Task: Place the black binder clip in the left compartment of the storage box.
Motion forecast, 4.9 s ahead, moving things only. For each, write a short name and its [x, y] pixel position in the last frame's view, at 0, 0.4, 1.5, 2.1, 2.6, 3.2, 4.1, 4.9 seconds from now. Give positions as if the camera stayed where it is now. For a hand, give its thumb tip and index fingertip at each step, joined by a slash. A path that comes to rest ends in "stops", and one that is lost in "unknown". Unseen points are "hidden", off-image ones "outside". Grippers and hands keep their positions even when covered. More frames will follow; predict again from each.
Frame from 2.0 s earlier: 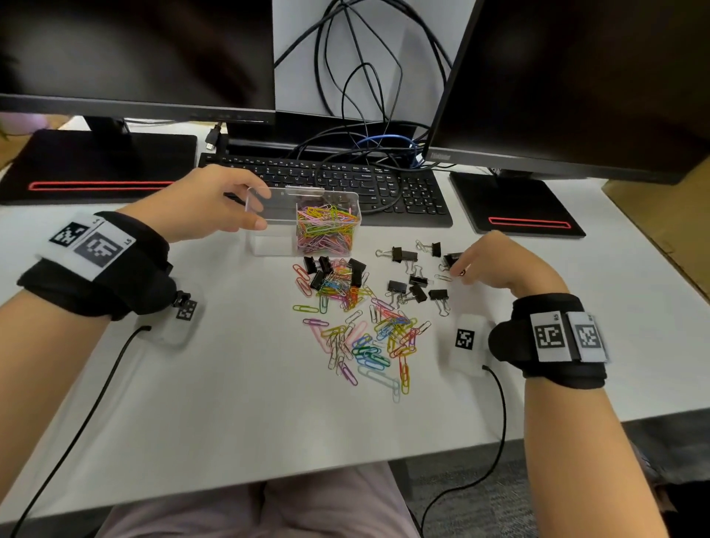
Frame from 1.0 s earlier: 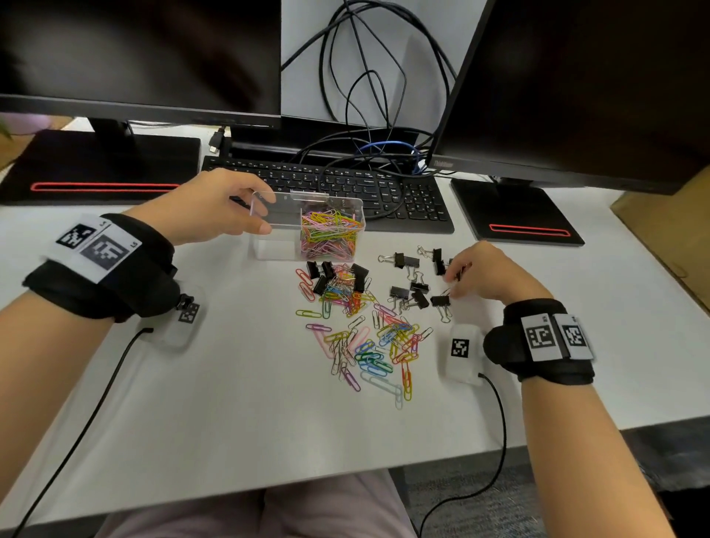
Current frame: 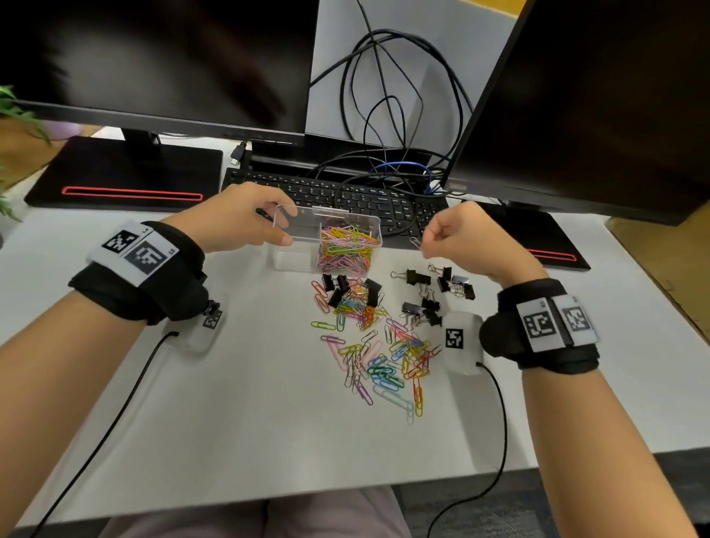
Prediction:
pale paperclip: [417, 242] [363, 233] hidden hidden hidden hidden hidden hidden
bunch of colorful paperclips: hidden hidden hidden hidden hidden hidden [361, 224] [350, 237]
right hand: [428, 251]/[426, 252] [370, 230]/[371, 232] [456, 322]/[462, 309] [469, 355]/[471, 332] [404, 341]/[428, 324] [386, 321]/[381, 297] [374, 213]/[370, 213] [365, 232]/[355, 233]

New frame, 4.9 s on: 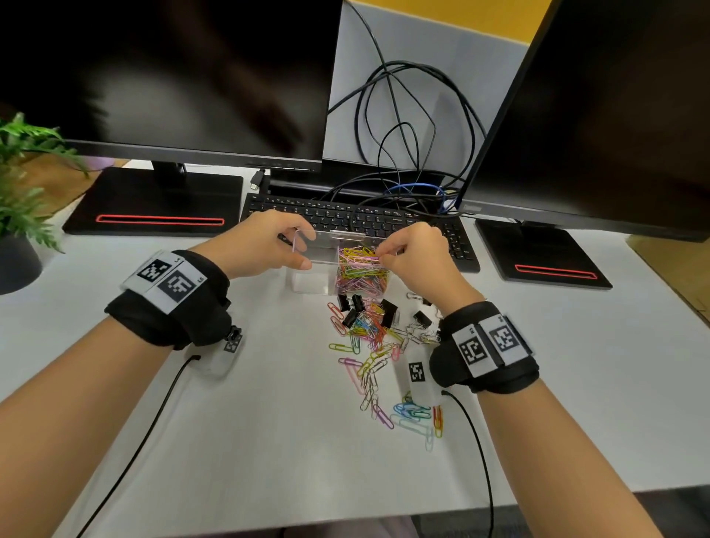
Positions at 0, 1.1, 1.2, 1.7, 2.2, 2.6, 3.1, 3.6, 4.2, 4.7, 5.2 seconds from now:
right hand: [381, 255]/[371, 256] [420, 249]/[392, 234] [421, 251]/[392, 237] [467, 260]/[445, 248] [482, 268]/[464, 258] [484, 315]/[476, 292] [499, 329]/[490, 321] [474, 319]/[466, 310] [479, 301]/[456, 297] [473, 308]/[429, 305] [448, 341]/[447, 325]

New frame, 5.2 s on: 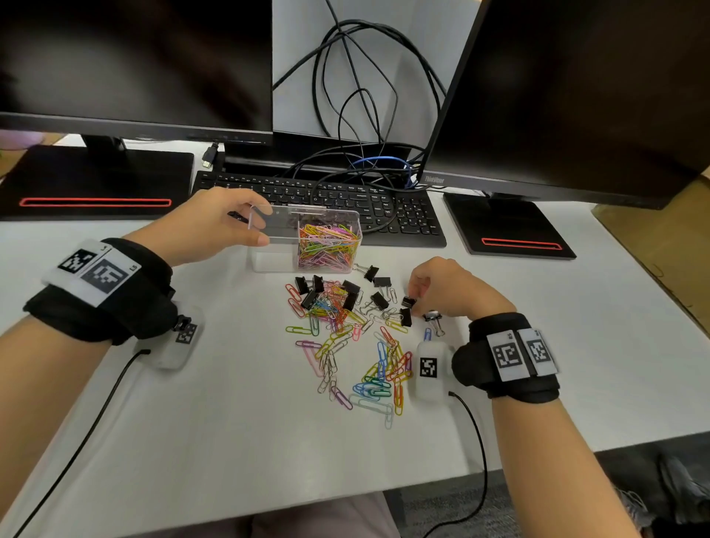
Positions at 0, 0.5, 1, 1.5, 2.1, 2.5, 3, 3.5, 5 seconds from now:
black binder clip: [408, 302] [417, 276] [414, 283] [414, 283] [414, 283] [414, 283] [414, 283] hidden hidden
black binder clip: [405, 317] [405, 317] [405, 317] [405, 317] [395, 316] [399, 298] hidden hidden hidden
right hand: [411, 317]/[410, 302] [420, 283]/[418, 278] [438, 324]/[445, 307] [419, 316]/[412, 313] [389, 331]/[390, 314] [403, 313]/[398, 297] [423, 300]/[420, 285] [384, 311]/[370, 296] [398, 320]/[380, 318]

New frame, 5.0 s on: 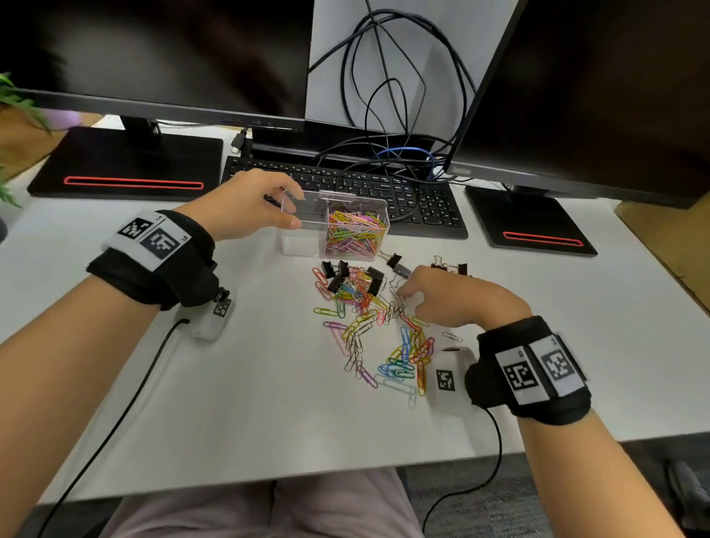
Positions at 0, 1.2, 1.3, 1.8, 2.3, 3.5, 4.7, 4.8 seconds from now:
black binder clip: [403, 271] [418, 274] hidden hidden hidden hidden hidden hidden
right hand: [422, 306]/[403, 304] [422, 277]/[390, 261] [406, 271]/[371, 258] [430, 336]/[434, 305] [429, 335]/[427, 326] [390, 286]/[387, 285] [420, 357]/[414, 321] [433, 376]/[425, 338]

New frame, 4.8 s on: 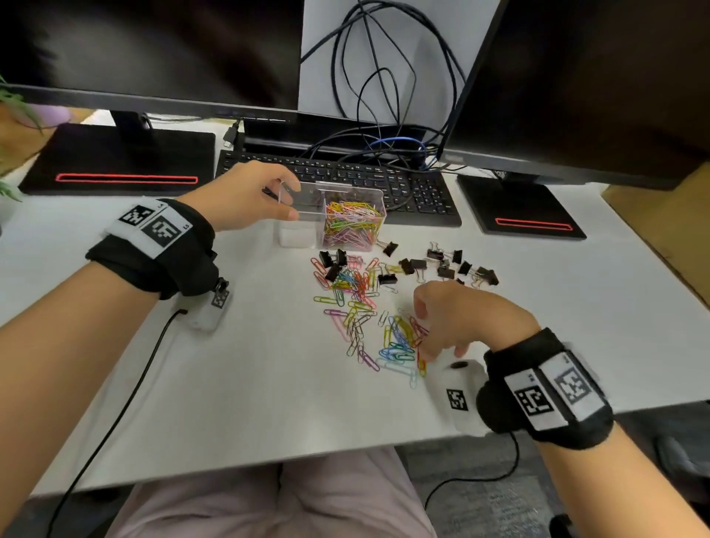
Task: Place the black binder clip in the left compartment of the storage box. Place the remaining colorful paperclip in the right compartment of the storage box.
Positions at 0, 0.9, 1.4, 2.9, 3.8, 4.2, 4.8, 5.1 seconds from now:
black binder clip: [406, 266] [409, 267] hidden [409, 265] [410, 266] [409, 267] [421, 263] [424, 265]
bunch of colorful paperclips: hidden hidden [379, 303] [365, 205] hidden hidden hidden hidden
left hand: [299, 216]/[301, 191] [370, 357]/[381, 292] [371, 319]/[379, 295] [361, 202]/[368, 198] [347, 241]/[358, 241] [329, 280]/[355, 262] [345, 285]/[349, 265] [349, 279]/[343, 267]
right hand: [433, 358]/[423, 322] [408, 277]/[409, 264] [412, 312]/[409, 296] [417, 272]/[412, 259] [433, 291]/[430, 298] [435, 272]/[417, 274] [427, 288]/[417, 288] [432, 291]/[432, 281]

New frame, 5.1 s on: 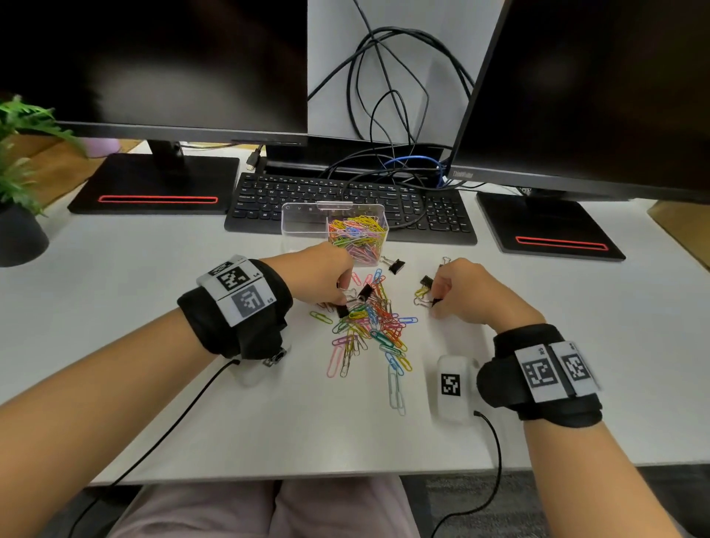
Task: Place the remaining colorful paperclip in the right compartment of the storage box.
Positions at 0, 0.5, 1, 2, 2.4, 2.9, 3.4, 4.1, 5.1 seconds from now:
black binder clip: [427, 283] [431, 284] [418, 300] hidden hidden hidden hidden hidden hidden
black binder clip: [366, 293] [366, 293] [366, 292] [367, 291] [349, 285] [335, 258] [366, 271] [362, 284] [362, 284]
left hand: [349, 295]/[345, 283] [361, 265]/[361, 272] [402, 282]/[403, 283] [366, 300]/[370, 282] [351, 298]/[346, 283] [340, 266]/[331, 256] [372, 276]/[369, 265] [319, 333]/[321, 314] [354, 253]/[353, 244]
right hand: [436, 311]/[435, 300] [430, 294]/[423, 284] [427, 309]/[408, 285] [408, 311]/[407, 306] [385, 291]/[370, 269] [378, 304]/[348, 293] [397, 298]/[365, 295] [394, 325]/[380, 314] [381, 335]/[390, 314]

